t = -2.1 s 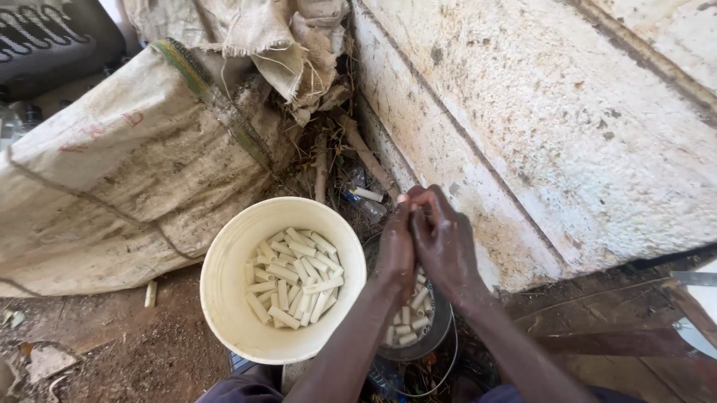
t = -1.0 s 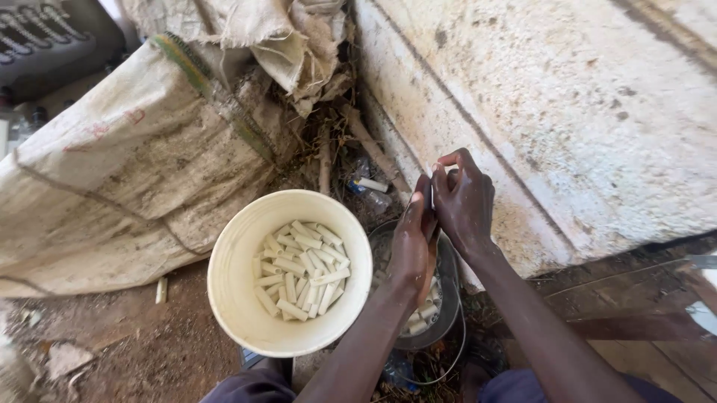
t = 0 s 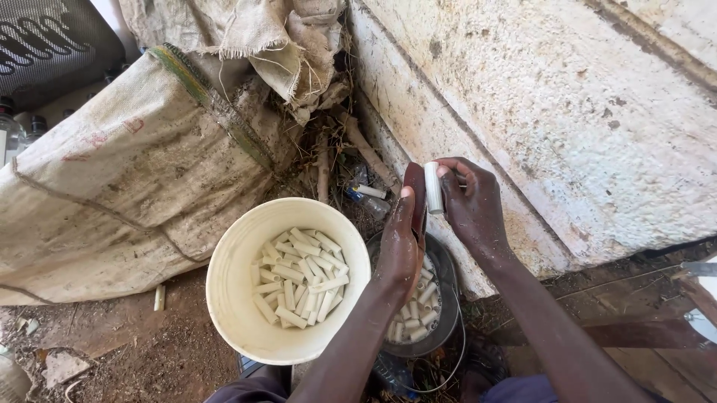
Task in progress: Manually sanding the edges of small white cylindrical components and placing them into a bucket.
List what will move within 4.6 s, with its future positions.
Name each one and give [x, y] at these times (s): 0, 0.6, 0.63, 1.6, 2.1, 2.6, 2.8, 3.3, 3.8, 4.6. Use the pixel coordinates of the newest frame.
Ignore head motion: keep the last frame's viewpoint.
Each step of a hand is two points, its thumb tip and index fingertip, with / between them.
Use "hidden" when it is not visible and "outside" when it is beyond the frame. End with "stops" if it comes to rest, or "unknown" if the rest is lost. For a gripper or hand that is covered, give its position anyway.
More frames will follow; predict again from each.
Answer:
dark red sandpaper: [416, 196] [408, 186] [409, 188] [426, 198] [431, 199] [410, 196] [407, 193] [407, 209] [405, 218] [412, 219]
small white tube: [434, 187] [414, 203] [413, 206] [448, 200] [445, 185] [426, 200] [424, 197] [420, 178] [411, 194] [442, 171]
left hand: [402, 192]/[403, 185] [408, 192]/[431, 184] [407, 191]/[432, 186] [422, 190]/[414, 176] [431, 194]/[443, 185] [404, 201]/[417, 199] [397, 204]/[418, 198] [400, 204]/[418, 200] [405, 211]/[432, 206] [399, 214]/[406, 205]
right hand: [440, 171]/[431, 164] [447, 162]/[447, 158] [446, 163]/[447, 160] [455, 181]/[452, 179] [454, 181]/[453, 176] [431, 183]/[420, 173] [436, 187]/[427, 171] [428, 177]/[430, 165] [421, 182]/[426, 178] [441, 157]/[436, 150]

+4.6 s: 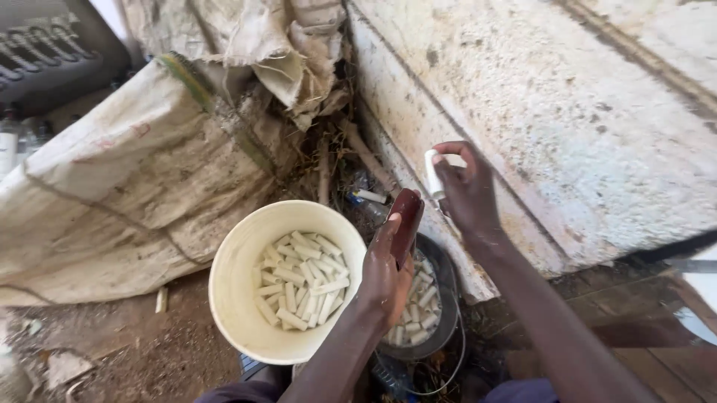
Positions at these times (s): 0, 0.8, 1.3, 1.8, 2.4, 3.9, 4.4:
dark red sandpaper: [406, 221] [384, 207] [407, 208] [407, 213] [395, 199] [405, 212] [401, 192]
small white tube: [435, 175] [417, 194] [429, 171] [420, 179] [414, 191] stops
left hand: [393, 216]/[400, 207] [372, 200]/[385, 192] [403, 178]/[418, 174] [395, 198]/[413, 187] [385, 194]/[398, 183] [401, 207]/[416, 193] [402, 194]/[422, 194]
right hand: [433, 160]/[428, 154] [415, 181]/[410, 173] [419, 167]/[426, 158] [417, 175]/[418, 167] [419, 185]/[420, 175] [424, 177]/[422, 174] [426, 173]/[423, 173]

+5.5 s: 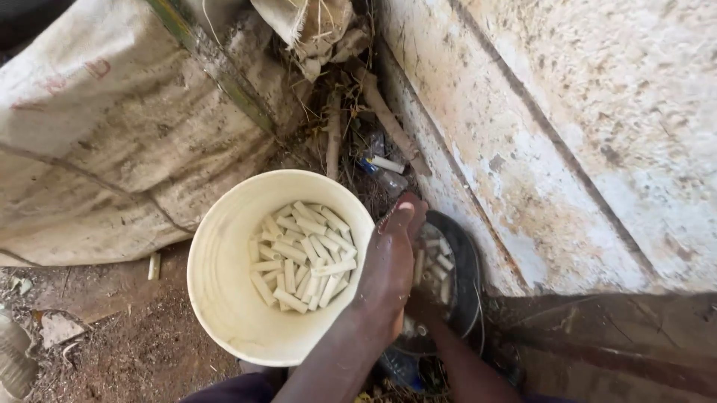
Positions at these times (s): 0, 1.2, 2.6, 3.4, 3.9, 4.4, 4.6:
dark red sandpaper: [412, 209] [431, 256] [409, 236] [427, 226] [438, 220] [418, 183] [417, 171]
small white tube: hidden [461, 236] hidden [497, 267] hidden hidden hidden
small white tube: hidden hidden hidden [481, 243] [480, 221] [501, 187] [491, 178]
left hand: [410, 205]/[422, 202] [452, 308]/[446, 277] [421, 248]/[409, 259] [448, 274]/[454, 266] [453, 243]/[455, 250] [415, 191]/[424, 187] [419, 176]/[415, 170]
right hand: [415, 283]/[417, 281] [456, 240]/[455, 232] [431, 259]/[428, 265] [467, 204]/[441, 233] [490, 183]/[470, 210] [481, 195]/[470, 176] [477, 191]/[472, 157]

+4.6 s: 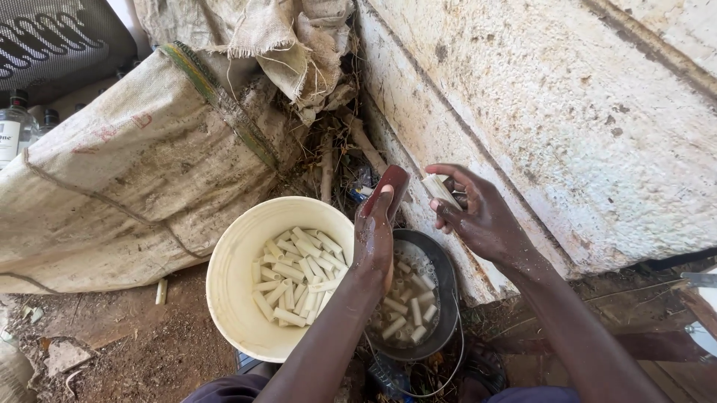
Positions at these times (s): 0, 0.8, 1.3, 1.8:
dark red sandpaper: [389, 190] [412, 203] [409, 201] [417, 202]
small white tube: [441, 193] [441, 186] [427, 196] [450, 191]
left hand: [390, 194]/[388, 190] [404, 195]/[416, 195] [406, 195]/[417, 194] [405, 206]/[408, 193]
right hand: [432, 202]/[427, 178] [426, 195]/[427, 188] [429, 201]/[430, 196] [453, 185]/[443, 184]

